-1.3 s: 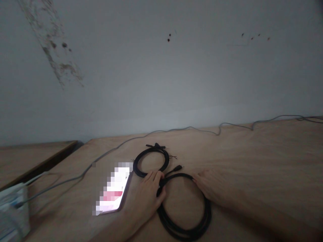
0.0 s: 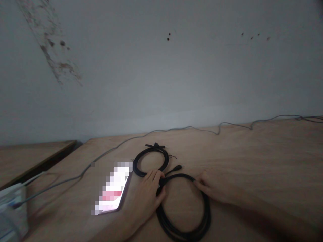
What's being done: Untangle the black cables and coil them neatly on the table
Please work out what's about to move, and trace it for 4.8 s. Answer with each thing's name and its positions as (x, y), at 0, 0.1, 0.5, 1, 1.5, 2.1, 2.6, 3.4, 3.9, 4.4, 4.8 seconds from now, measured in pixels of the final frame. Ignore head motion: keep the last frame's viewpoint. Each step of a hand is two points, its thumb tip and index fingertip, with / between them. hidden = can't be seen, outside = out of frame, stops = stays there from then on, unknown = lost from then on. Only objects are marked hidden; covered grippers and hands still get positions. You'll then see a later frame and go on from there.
left hand: (161, 187)/(165, 181) (161, 187)/(166, 181) (161, 187)/(165, 181) (161, 188)/(165, 180) (161, 188)/(165, 181) (161, 187)/(165, 181) (161, 187)/(165, 180) (161, 188)/(164, 181) (161, 188)/(164, 181) (161, 189)/(164, 183) (164, 186)/(162, 186)
right hand: (195, 181)/(203, 193) (195, 180)/(202, 191) (197, 182)/(200, 189) (198, 173)/(200, 178) (203, 182)/(193, 185) (197, 181)/(194, 180) (197, 179)/(197, 181) (199, 186)/(191, 180) unknown

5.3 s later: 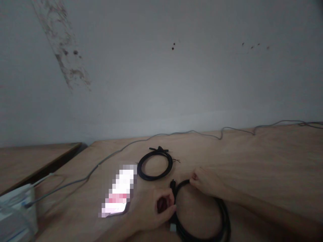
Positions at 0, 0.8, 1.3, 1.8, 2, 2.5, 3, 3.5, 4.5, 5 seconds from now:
large black HDMI cable coil: (200, 212) (201, 212) (193, 206) (192, 207) (192, 207) (192, 207) (190, 209) (190, 207) (189, 205) (188, 204)
thin black twist tie: hidden hidden hidden (208, 173) (208, 176) (213, 178) (211, 185) (207, 187) stops
left hand: (177, 205)/(171, 210) (171, 195)/(180, 192) (174, 206)/(171, 203) (174, 218)/(175, 201) (173, 238)/(173, 204) (182, 219)/(174, 205) (171, 193)/(160, 201) (168, 191)/(160, 201) (166, 190)/(159, 200) (165, 187)/(159, 197)
right hand: (193, 178)/(196, 185) (208, 178)/(208, 177) (207, 173)/(210, 176) (205, 172)/(207, 169) (206, 171)/(205, 167) (211, 173)/(207, 172) (209, 186)/(207, 188) (207, 188)/(204, 189) (206, 189)/(210, 190) (206, 189)/(211, 190)

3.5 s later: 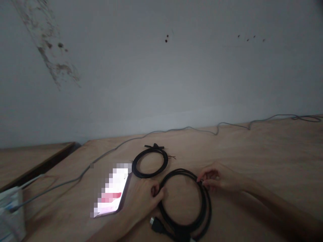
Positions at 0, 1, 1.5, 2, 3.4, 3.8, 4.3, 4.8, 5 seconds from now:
large black HDMI cable coil: (184, 204) (183, 202) (182, 200) (181, 199) (183, 199) (183, 199) (182, 197) stops
thin black twist tie: (201, 183) (203, 183) (203, 184) (198, 184) (198, 179) (197, 177) hidden hidden hidden
left hand: (163, 188)/(154, 199) (160, 187)/(154, 197) (160, 184)/(153, 195) (160, 187)/(151, 197) (165, 187)/(154, 200) (174, 236)/(170, 199) (164, 218)/(167, 204) (170, 230)/(171, 180) (172, 231)/(172, 183)
right hand: (201, 184)/(198, 185) (200, 185)/(204, 185) (200, 185)/(206, 185) (196, 184)/(198, 183) (196, 180)/(200, 184) (199, 181)/(196, 178) (197, 181)/(196, 184) stops

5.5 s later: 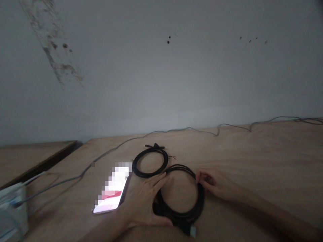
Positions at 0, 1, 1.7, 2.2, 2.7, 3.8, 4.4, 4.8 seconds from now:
left hand: (170, 228)/(170, 177) (170, 223)/(170, 178) (170, 221)/(169, 178) (170, 219)/(168, 177) (169, 218)/(168, 176) (172, 220)/(169, 178) stops

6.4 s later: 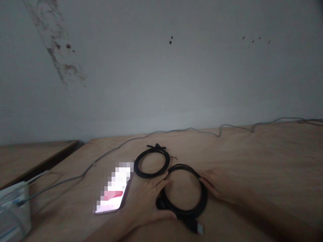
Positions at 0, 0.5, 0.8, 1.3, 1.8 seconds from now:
right hand: (202, 179)/(196, 178) (201, 177)/(204, 187) (200, 177)/(208, 190) (208, 181)/(200, 182) (206, 183)/(200, 182)

